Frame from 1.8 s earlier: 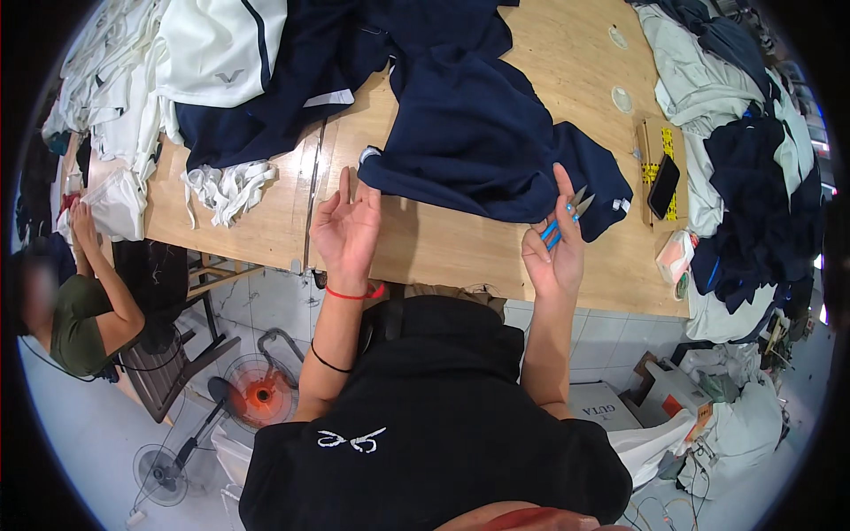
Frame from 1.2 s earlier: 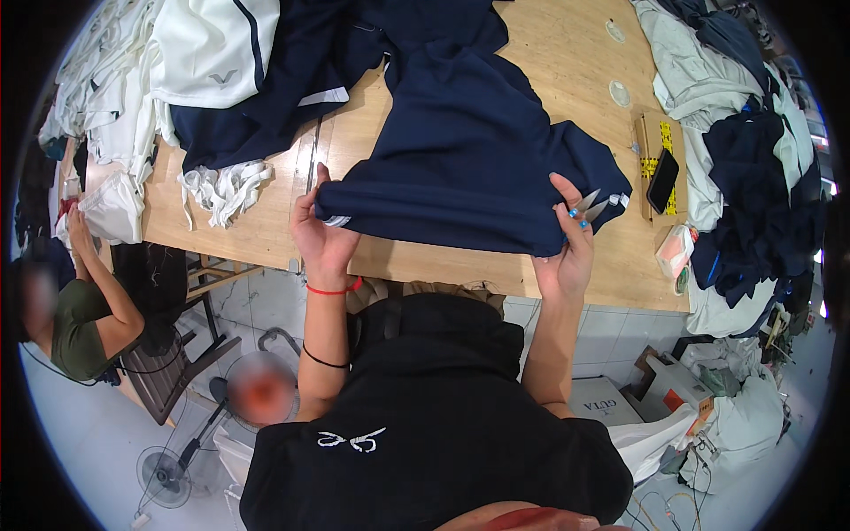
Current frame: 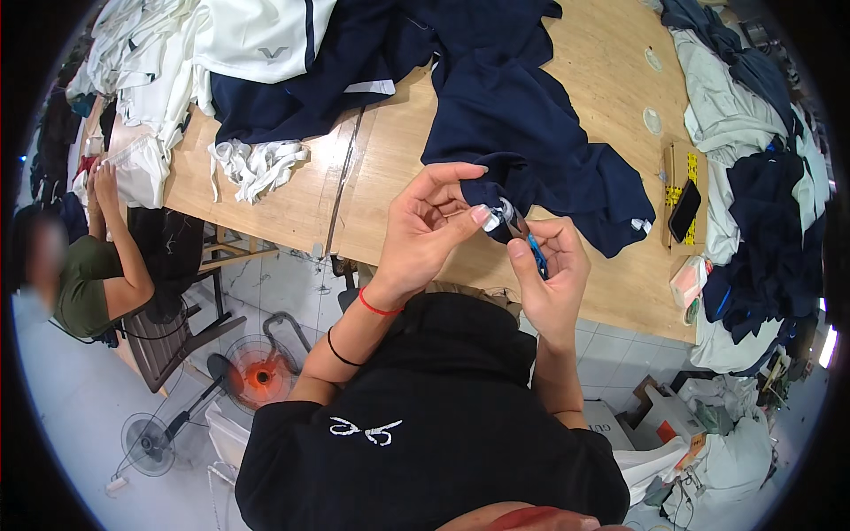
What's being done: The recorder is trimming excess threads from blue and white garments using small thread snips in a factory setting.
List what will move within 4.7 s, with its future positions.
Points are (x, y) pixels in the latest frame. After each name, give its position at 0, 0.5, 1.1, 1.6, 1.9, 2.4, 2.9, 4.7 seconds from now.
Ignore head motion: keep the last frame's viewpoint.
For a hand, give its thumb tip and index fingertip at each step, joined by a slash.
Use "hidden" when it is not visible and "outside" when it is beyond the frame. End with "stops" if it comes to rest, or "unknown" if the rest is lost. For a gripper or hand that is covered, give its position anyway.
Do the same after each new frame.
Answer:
blue thread snips: (527, 243) (525, 244) (517, 239) (511, 233) stops
left hand: (484, 213)/(480, 170) (488, 224)/(481, 180) (489, 227)/(478, 187) (487, 225)/(474, 188) (488, 226)/(474, 190) (485, 224)/(470, 188) (485, 225)/(461, 183) (479, 218)/(449, 187)
right hand: (510, 241)/(523, 231) (501, 241)/(516, 236) (505, 238)/(514, 238) (503, 235)/(509, 238) (504, 234)/(510, 240) (498, 237)/(508, 236) (494, 234)/(507, 230) (493, 231)/(510, 228)

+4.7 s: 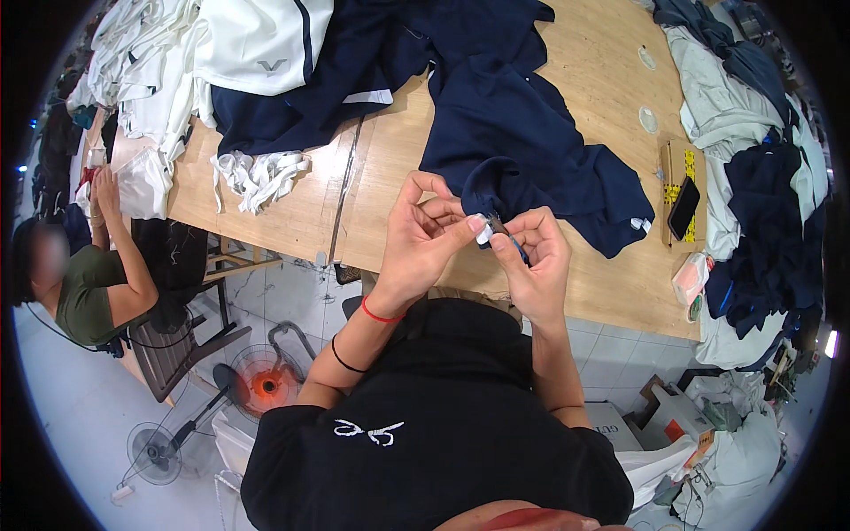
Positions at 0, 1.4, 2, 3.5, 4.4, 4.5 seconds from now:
navy blue shorts with white trim: (515, 149) (495, 152) (497, 144) (495, 164) stops
blue thread snips: (509, 238) (567, 211) (599, 225) (533, 264) (525, 253) (528, 253)
left hand: (477, 223)/(448, 194) (290, 199)/(320, 217) (490, 184)/(512, 187) (489, 249)/(483, 217) (492, 242)/(482, 218) (490, 241)/(480, 216)
right hand: (491, 235)/(509, 232) (543, 195)/(550, 187) (555, 200)/(565, 186) (503, 259)/(526, 253) (505, 249)/(518, 243) (505, 247)/(520, 245)

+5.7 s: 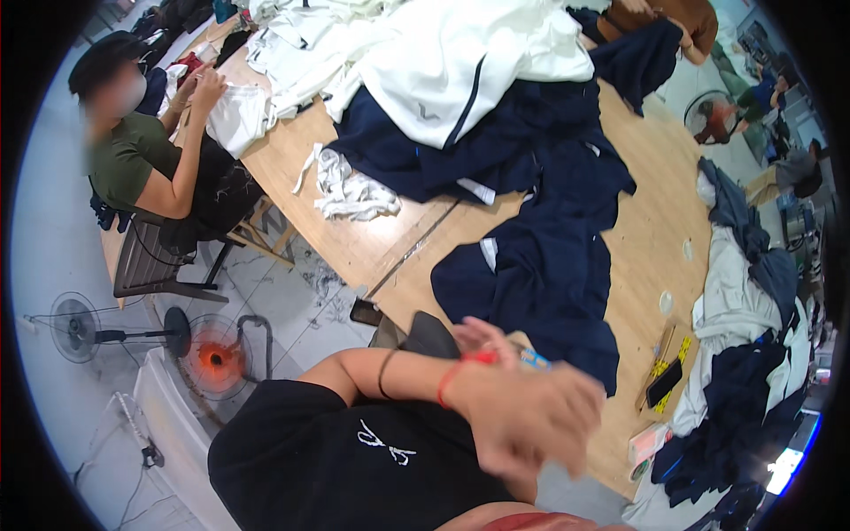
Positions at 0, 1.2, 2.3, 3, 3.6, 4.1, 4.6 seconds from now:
black face mask: hidden (546, 347) (547, 317) hidden hidden hidden hidden
left hand: (543, 453)/(559, 458) (519, 338)/(534, 326) (505, 308)/(517, 297) (212, 407)/(240, 442) unknown
right hand: (480, 350)/(474, 336) (554, 337)/(561, 333) (576, 334)/(577, 323) outside unknown

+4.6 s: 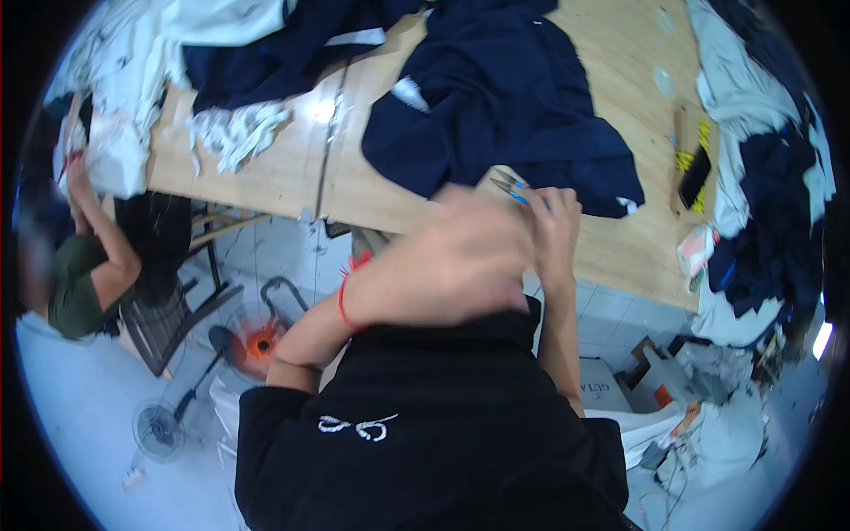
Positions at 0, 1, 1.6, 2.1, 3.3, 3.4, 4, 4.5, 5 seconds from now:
navy blue shorts with white trim: (494, 109) (504, 115) (475, 103) (470, 105) (456, 126) (454, 129) (454, 138) (453, 115) (459, 114)
blue thread snips: (518, 194) (653, 231) (617, 204) (632, 209) (580, 207) (581, 210) (604, 202) (591, 207) (585, 208)
left hand: (507, 281)/(513, 266) (403, 108)/(403, 111) (445, 157)/(461, 128) (476, 173)/(481, 147) (430, 204)/(428, 174) (417, 200)/(417, 173) (344, 153)/(365, 148) (323, 139)/(336, 121) (329, 137)/(346, 112)
right hand: (529, 209)/(528, 190) (636, 205)/(632, 207) (606, 190)/(590, 188) (620, 194)/(609, 192) (568, 186)/(565, 189) (569, 189)/(566, 195) (601, 184)/(597, 184) (597, 181)/(592, 183) (587, 181)/(583, 183)

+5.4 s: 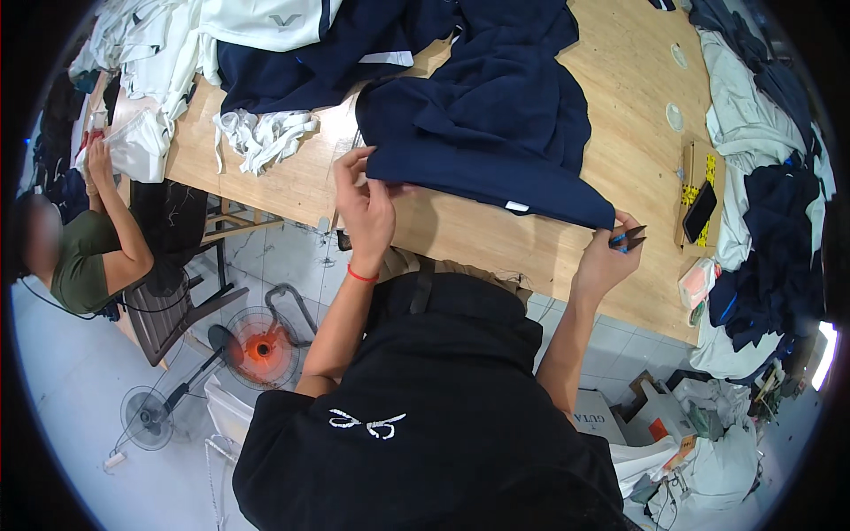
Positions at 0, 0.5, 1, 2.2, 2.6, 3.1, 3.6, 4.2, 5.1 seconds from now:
navy blue shorts with white trim: (478, 143) (483, 139) (482, 138) (477, 165) (481, 158) (471, 157) (476, 158) (452, 156) (475, 183)
blue thread snips: (624, 239) (651, 249) (630, 234) (689, 208) (618, 214) (611, 213) (625, 260) (629, 208) (629, 208)
left hand: (383, 166)/(380, 146) (409, 192)/(412, 160) (460, 193)/(461, 169) (342, 138)/(343, 126) (448, 182)/(428, 134) (366, 152)/(353, 123) (365, 154)/(363, 141) (453, 205)/(450, 189) (286, 154)/(310, 136)
right hand: (607, 219)/(618, 214) (636, 237)/(645, 212) (617, 210)/(611, 219) (671, 177)/(672, 171) (606, 192)/(607, 191) (590, 201)/(590, 203) (585, 230)/(592, 231) (575, 195)/(590, 186) (675, 257)/(671, 233)

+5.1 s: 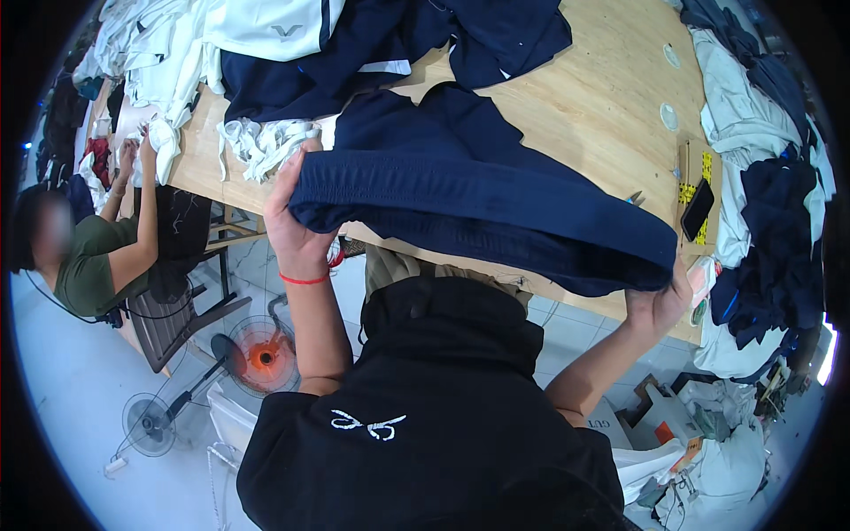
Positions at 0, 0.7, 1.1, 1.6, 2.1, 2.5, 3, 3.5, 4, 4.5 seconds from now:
navy blue shorts with white trim: (471, 186) (478, 194) (447, 176) (443, 198) (448, 195) (446, 161) (444, 168) stops
white fabric strip: hidden hidden hidden hidden hidden hidden (285, 146) (266, 152) (248, 151) (432, 179)
left hand: (288, 159)/(311, 142) (302, 156)/(317, 173) (336, 173)/(306, 185) (287, 196)/(286, 236) (308, 201)/(308, 228) (435, 216)/(429, 173) (301, 144)/(295, 138) (260, 157)/(257, 160) (244, 150)/(240, 152) (394, 141)/(413, 135)
right hand: (672, 253)/(667, 229) (686, 268)/(682, 245) (603, 290)/(626, 281) (658, 258)/(676, 269) (649, 250)/(667, 259) (522, 222)/(530, 210) (524, 203)/(522, 199) (489, 168)/(489, 171) (652, 195)/(661, 183) (466, 206)/(458, 192)

